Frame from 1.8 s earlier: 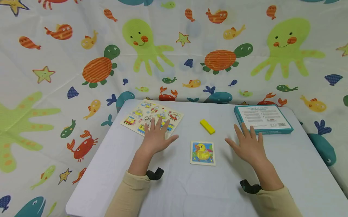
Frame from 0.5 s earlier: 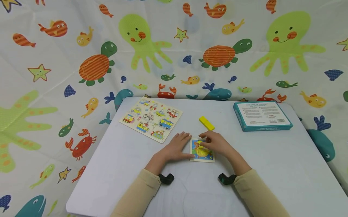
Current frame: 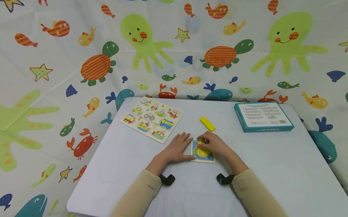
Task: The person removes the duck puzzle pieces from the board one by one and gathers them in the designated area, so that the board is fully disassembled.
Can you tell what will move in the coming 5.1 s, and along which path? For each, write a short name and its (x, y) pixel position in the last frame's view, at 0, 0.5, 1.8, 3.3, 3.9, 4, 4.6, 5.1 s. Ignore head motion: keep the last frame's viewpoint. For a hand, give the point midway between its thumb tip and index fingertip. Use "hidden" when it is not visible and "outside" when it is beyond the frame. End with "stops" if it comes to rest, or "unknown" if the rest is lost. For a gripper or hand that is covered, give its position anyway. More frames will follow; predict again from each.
blue puzzle piece with orange beak: (196, 144) (196, 144) (197, 144) (217, 139) (225, 141) stops
right hand: (195, 143) (194, 144) (196, 141) (216, 136) (226, 138) stops

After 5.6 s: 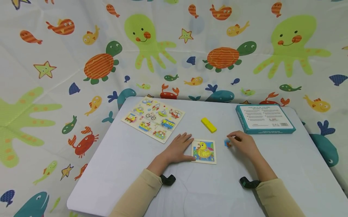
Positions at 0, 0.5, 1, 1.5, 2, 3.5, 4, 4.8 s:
right hand: (226, 138) (208, 139) (197, 143) (198, 145) (197, 147) (197, 146) (199, 142) (199, 143)

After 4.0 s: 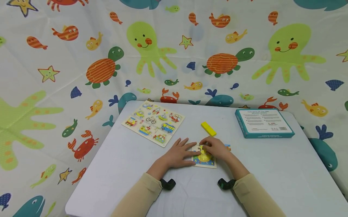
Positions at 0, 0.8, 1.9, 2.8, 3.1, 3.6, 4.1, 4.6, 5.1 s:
yellow duck head puzzle piece: (201, 148) (202, 148) (203, 148) (229, 142) (236, 144) (240, 147) stops
right hand: (199, 146) (199, 146) (201, 145) (227, 139) (235, 141) (238, 145) (238, 145) (238, 145) (231, 141)

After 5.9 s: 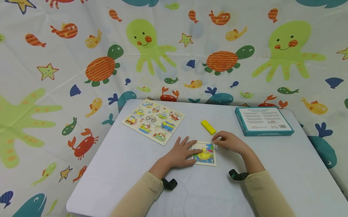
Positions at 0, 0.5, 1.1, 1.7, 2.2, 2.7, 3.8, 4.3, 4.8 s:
blue and pink corner puzzle piece: (210, 147) (210, 147) (210, 148) (210, 149) (209, 148) (210, 148) (211, 144) (228, 141) (248, 142)
right hand: (210, 142) (206, 146) (207, 148) (206, 148) (205, 148) (206, 148) (207, 142) (225, 138) (246, 138)

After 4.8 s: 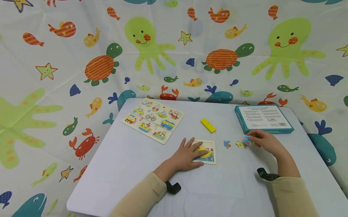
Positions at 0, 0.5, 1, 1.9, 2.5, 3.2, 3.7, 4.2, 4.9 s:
blue and pink corner puzzle piece: (247, 140) (254, 143) stops
right hand: (246, 137) (251, 140) (251, 141) (245, 132) (210, 138) (195, 146) stops

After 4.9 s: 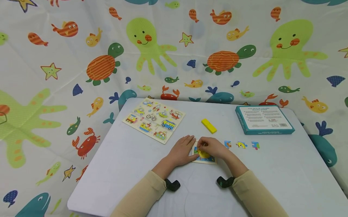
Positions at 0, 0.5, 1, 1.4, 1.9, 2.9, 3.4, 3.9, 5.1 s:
blue and yellow edge puzzle piece: (198, 151) (200, 147) (215, 145) (226, 147) (230, 152) (230, 152) (230, 154) hidden hidden
right hand: (196, 148) (199, 145) (213, 143) (225, 145) (229, 150) (226, 148) (213, 146) (202, 148) (201, 149)

